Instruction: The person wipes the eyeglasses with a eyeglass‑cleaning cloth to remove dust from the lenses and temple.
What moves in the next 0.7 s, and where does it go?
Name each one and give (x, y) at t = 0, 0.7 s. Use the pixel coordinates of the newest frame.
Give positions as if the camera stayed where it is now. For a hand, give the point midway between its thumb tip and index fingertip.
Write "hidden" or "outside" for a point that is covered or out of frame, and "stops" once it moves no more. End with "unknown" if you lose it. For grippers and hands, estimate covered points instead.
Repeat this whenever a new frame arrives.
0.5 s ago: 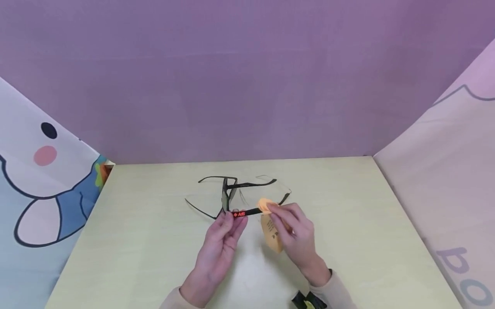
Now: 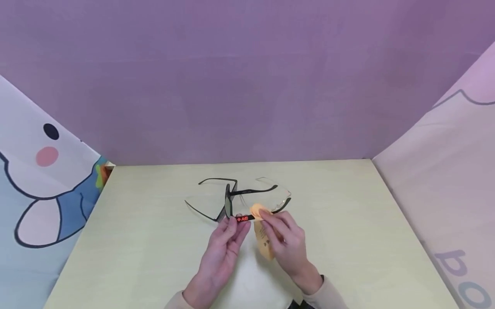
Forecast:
sunglasses with yellow mirrored lenses: (230, 202) (221, 194)

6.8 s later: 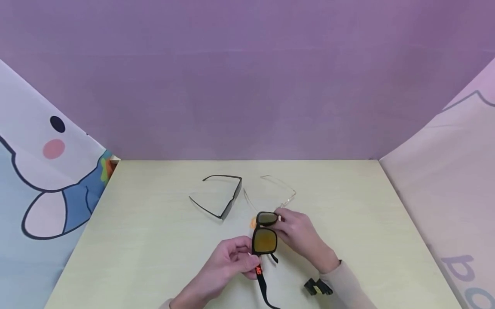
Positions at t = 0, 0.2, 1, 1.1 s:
sunglasses with yellow mirrored lenses: (265, 228) (260, 225) (257, 223) (255, 221)
orange cleaning cloth: (254, 224) (274, 228) (275, 231) (262, 246)
left hand: (258, 257) (255, 252) (251, 251) (250, 251)
right hand: (266, 228) (266, 238) (263, 242) (262, 245)

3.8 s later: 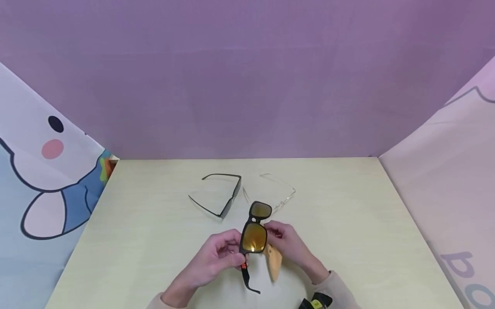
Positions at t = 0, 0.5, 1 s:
sunglasses with yellow mirrored lenses: (256, 223) (257, 225) (243, 219)
left hand: (246, 255) (247, 258) (232, 256)
right hand: (259, 233) (262, 230) (267, 240)

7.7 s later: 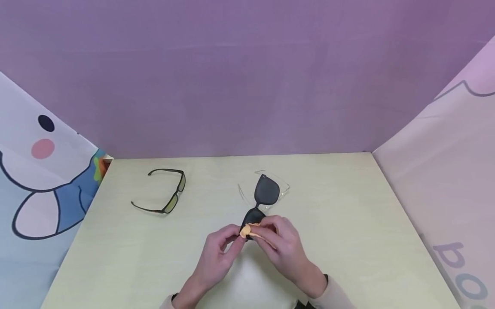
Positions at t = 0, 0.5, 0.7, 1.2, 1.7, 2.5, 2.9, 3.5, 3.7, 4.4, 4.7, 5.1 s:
orange cleaning cloth: (250, 231) (250, 231) (253, 227) (252, 233) (250, 238) (258, 227) (252, 239) (251, 237) (250, 247) (256, 237) (252, 241) (260, 236)
right hand: (250, 232) (251, 232) (252, 228) (253, 233) (250, 238) (257, 229) (254, 239) (252, 239) (249, 240) (254, 229) (251, 233) (255, 223)

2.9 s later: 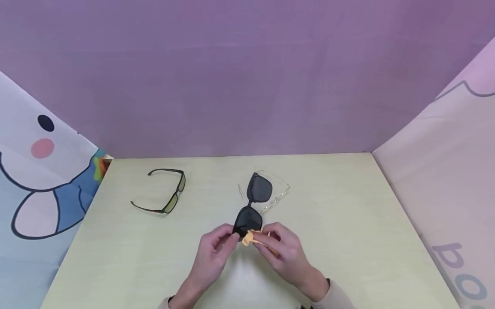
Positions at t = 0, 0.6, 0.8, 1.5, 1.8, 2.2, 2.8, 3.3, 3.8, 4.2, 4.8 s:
black sunglasses with dark lenses: (252, 204) (250, 204) (251, 206) (260, 213) (261, 213) (261, 214) (259, 214) (262, 212) (262, 208) stops
orange cleaning cloth: (252, 239) (250, 236) (250, 246) (256, 237) (252, 241) (260, 236) (257, 239) (254, 238) (259, 232) (266, 226) (296, 183)
left hand: (241, 237) (240, 237) (240, 240) (248, 245) (248, 244) (248, 245) (247, 245) (248, 243) stops
right hand: (253, 238) (252, 238) (249, 240) (253, 229) (251, 233) (255, 222) (253, 229) (254, 232) (258, 225) (268, 218) (293, 179)

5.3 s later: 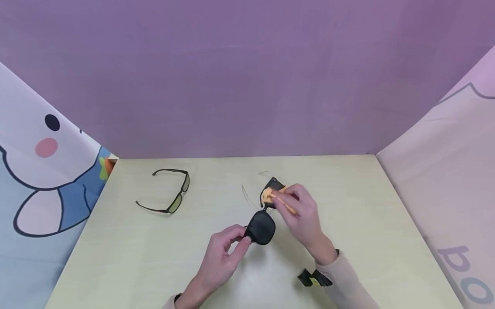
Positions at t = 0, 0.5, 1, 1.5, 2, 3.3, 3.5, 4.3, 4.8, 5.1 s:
orange cleaning cloth: (273, 198) (272, 202) (274, 203) (282, 192) (279, 197) (285, 198) (289, 193) (285, 205) (292, 196) (285, 209)
right hand: (273, 195) (271, 202) (274, 203) (280, 193) (278, 196) (283, 198) (286, 195) (285, 203) (289, 196) (284, 209)

